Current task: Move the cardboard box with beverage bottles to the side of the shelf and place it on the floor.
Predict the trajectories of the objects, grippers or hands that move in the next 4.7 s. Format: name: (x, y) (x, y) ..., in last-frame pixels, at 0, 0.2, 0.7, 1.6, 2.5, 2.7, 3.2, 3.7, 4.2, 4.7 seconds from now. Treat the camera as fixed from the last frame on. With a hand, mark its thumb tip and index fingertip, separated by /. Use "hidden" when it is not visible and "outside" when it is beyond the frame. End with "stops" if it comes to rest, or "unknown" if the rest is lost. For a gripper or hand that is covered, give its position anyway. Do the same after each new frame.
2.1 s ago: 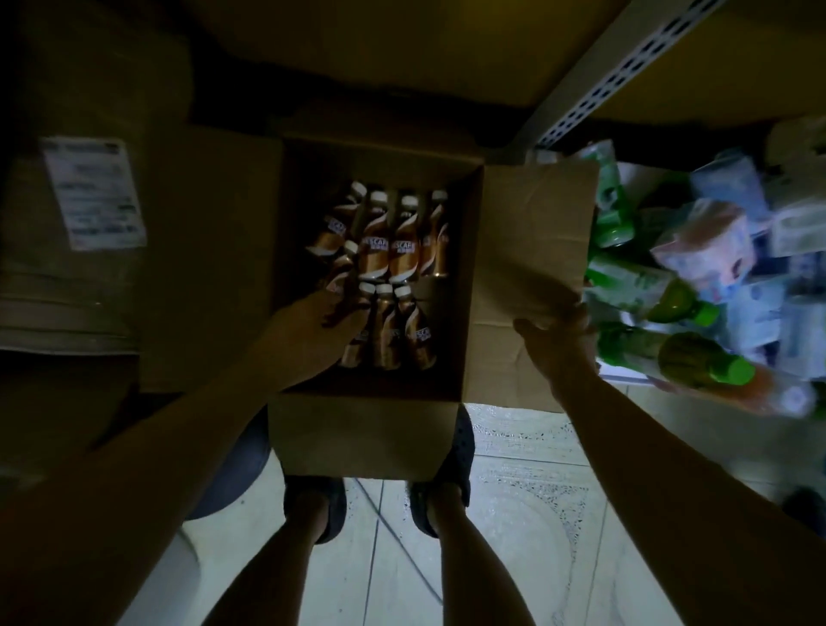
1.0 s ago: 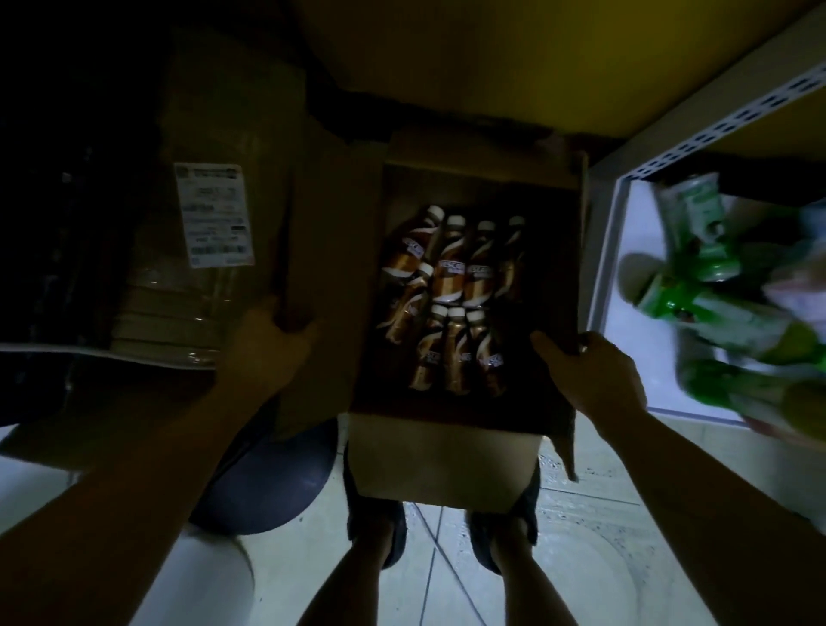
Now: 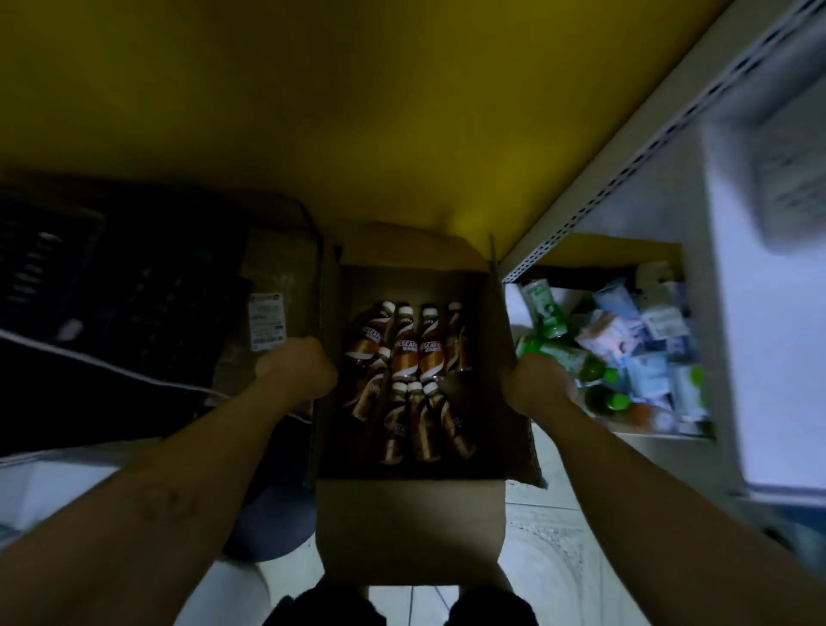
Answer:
open cardboard box: (410, 394) (404, 405) outside hidden hidden hidden hidden hidden hidden hidden
left hand: (330, 365)/(316, 374) (297, 359)/(280, 348) outside unknown
right hand: (507, 371)/(520, 377) (538, 376)/(555, 372) outside unknown

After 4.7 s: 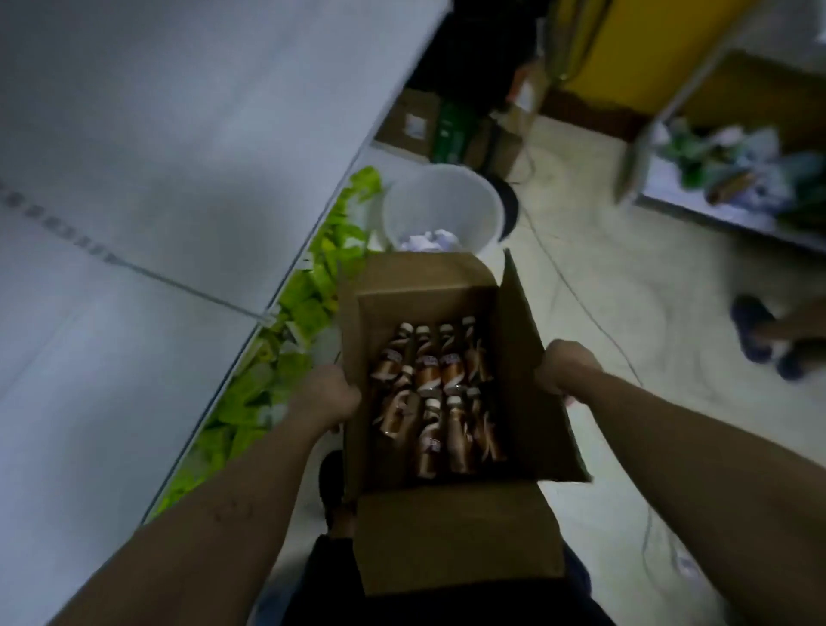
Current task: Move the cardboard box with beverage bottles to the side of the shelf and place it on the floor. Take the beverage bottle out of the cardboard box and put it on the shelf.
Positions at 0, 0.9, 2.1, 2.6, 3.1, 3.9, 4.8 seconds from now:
open cardboard box: (439, 400) (437, 470) (388, 476) (393, 457) stops
brown Nescafe bottle: (396, 404) (396, 404) (396, 404) (378, 460) (379, 452) (224, 520) outside
brown Nescafe bottle: (484, 427) (484, 427) (484, 427) (415, 477) (420, 479) (302, 457) outside
left hand: (352, 388)/(344, 403) (391, 424)/(381, 421) (373, 457)/(370, 436) (385, 453)/(378, 426) (384, 456)/(374, 425) (260, 521)/(229, 471) outside
right hand: (549, 378)/(554, 383) (510, 493)/(511, 504) (406, 493)/(435, 471) (400, 478)/(421, 473) (414, 475)/(432, 473) (269, 526)/(284, 493) outside

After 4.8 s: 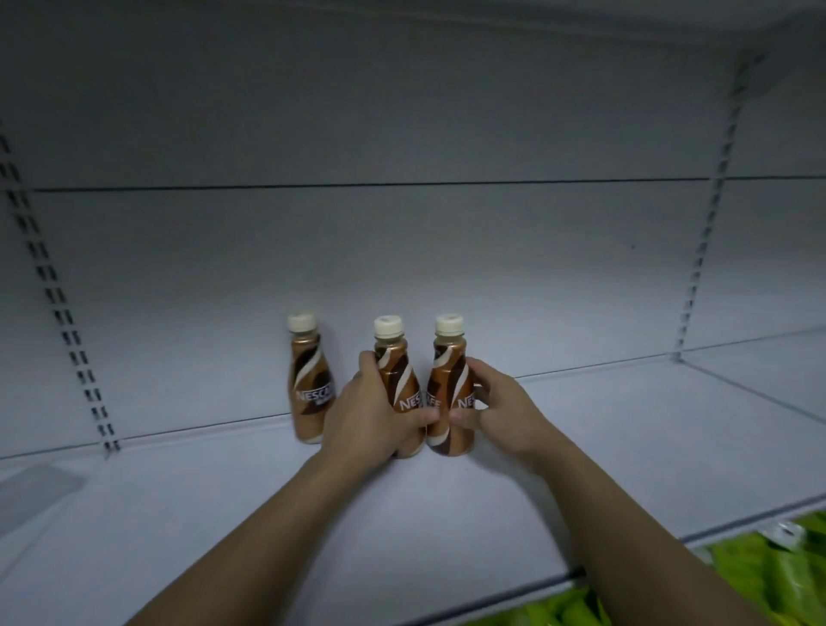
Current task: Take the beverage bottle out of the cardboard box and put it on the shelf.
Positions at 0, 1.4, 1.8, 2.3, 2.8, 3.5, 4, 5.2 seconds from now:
brown Nescafe bottle: (396, 387) (364, 381) (353, 362) stops
brown Nescafe bottle: (450, 387) (399, 364) (400, 372) stops
left hand: (444, 414)/(394, 363) (375, 343)/(352, 301) (493, 402)/(476, 349) outside outside outside outside outside
right hand: (454, 418)/(444, 369) (392, 397)/(400, 373) (499, 400)/(530, 337) outside outside outside outside outside

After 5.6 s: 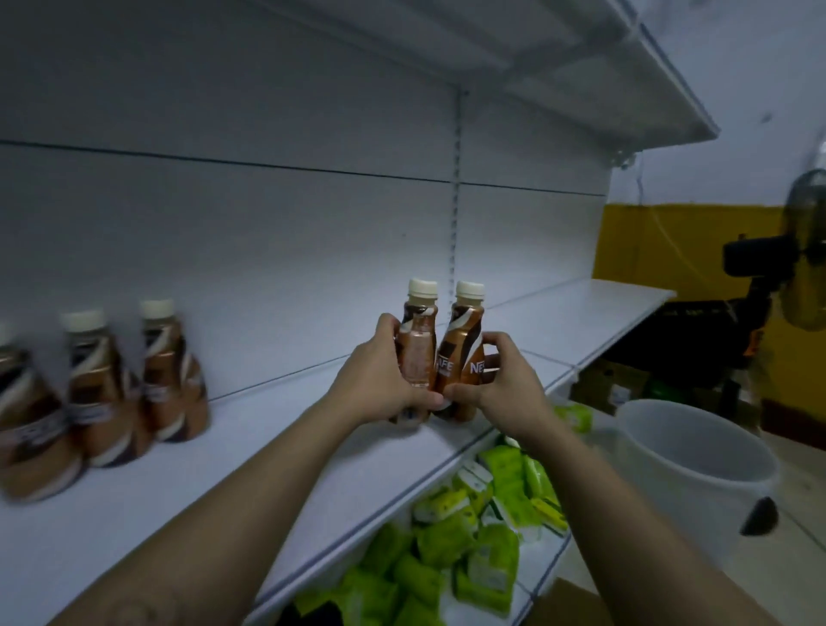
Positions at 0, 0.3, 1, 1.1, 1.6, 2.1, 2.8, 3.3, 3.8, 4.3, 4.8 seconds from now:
brown Nescafe bottle: (416, 352) (303, 359) (248, 368) (239, 371) (239, 378) (223, 351) stops
brown Nescafe bottle: (461, 351) (338, 354) (265, 342) (252, 341) (268, 350) stops
brown Nescafe bottle: outside outside outside outside outside outside outside outside outside outside (764, 578)
left hand: (456, 406)/(413, 335) (338, 370)/(301, 336) (261, 312)/(236, 290) (249, 314)/(220, 288) (256, 299)/(225, 270) (582, 432)/(566, 376) outside outside outside outside outside/(746, 571)
right hand: (442, 394)/(470, 340) (334, 396)/(358, 340) (287, 383)/(291, 334) (276, 382)/(278, 334) (268, 375)/(310, 313) (564, 435)/(602, 356) outside outside outside outside outside

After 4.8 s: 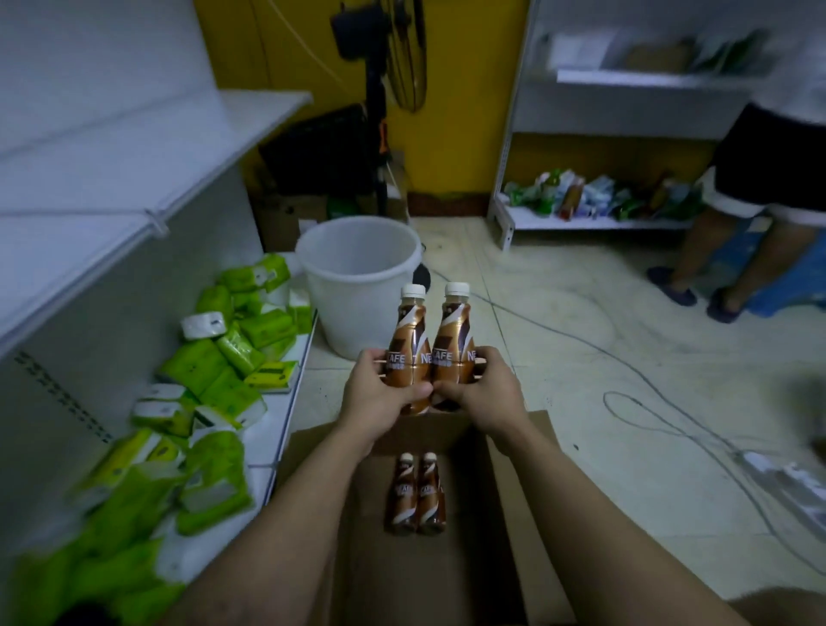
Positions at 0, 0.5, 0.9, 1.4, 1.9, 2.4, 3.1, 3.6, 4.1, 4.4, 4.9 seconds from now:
brown Nescafe bottle: (408, 348) (377, 170) outside outside hidden hidden hidden hidden hidden hidden hidden
brown Nescafe bottle: (453, 346) (472, 166) outside outside outside outside outside outside stops
left hand: (432, 387)/(396, 351) (386, 202)/(356, 180) outside unknown
right hand: (430, 386)/(461, 350) (448, 227)/(490, 168) outside outside outside outside outside outside (222, 324)/(277, 187) (393, 410)/(420, 322) (434, 484)/(451, 446)

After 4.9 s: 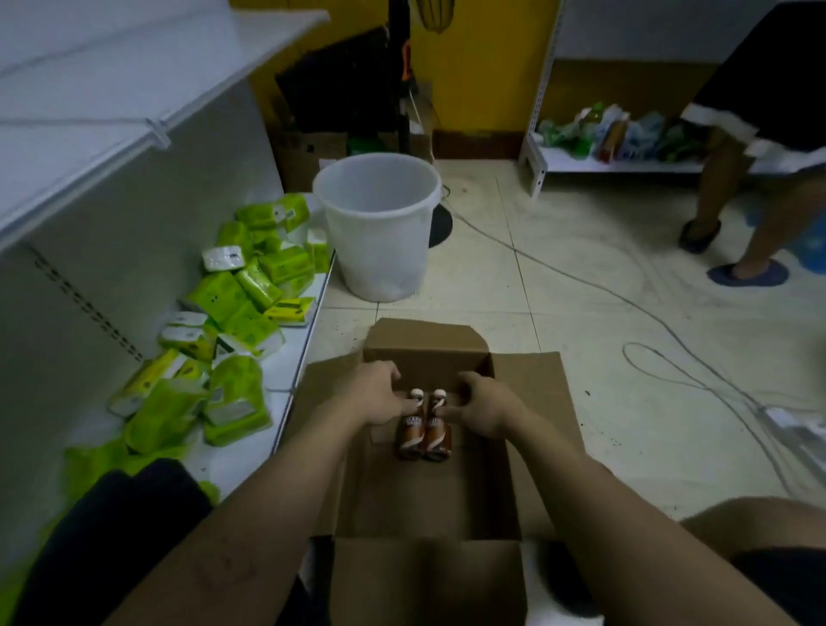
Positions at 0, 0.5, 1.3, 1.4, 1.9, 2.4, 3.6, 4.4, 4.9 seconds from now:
brown Nescafe bottle: (412, 426) (415, 409) (412, 432) (414, 429) (385, 287) (31, 13) outside outside outside
brown Nescafe bottle: (438, 426) (436, 410) (435, 429) (437, 426) (425, 286) (152, 16) outside outside outside
left hand: (420, 404)/(400, 375) (422, 430)/(404, 419) (422, 458)/(410, 436) (422, 456)/(410, 432) (402, 333)/(383, 292) (102, 143)/outside outside outside outside
right hand: (435, 409)/(455, 378) (441, 438)/(458, 423) (425, 453)/(447, 435) (426, 451)/(449, 433) (404, 319)/(428, 290) (116, 102)/(158, 34) outside outside outside

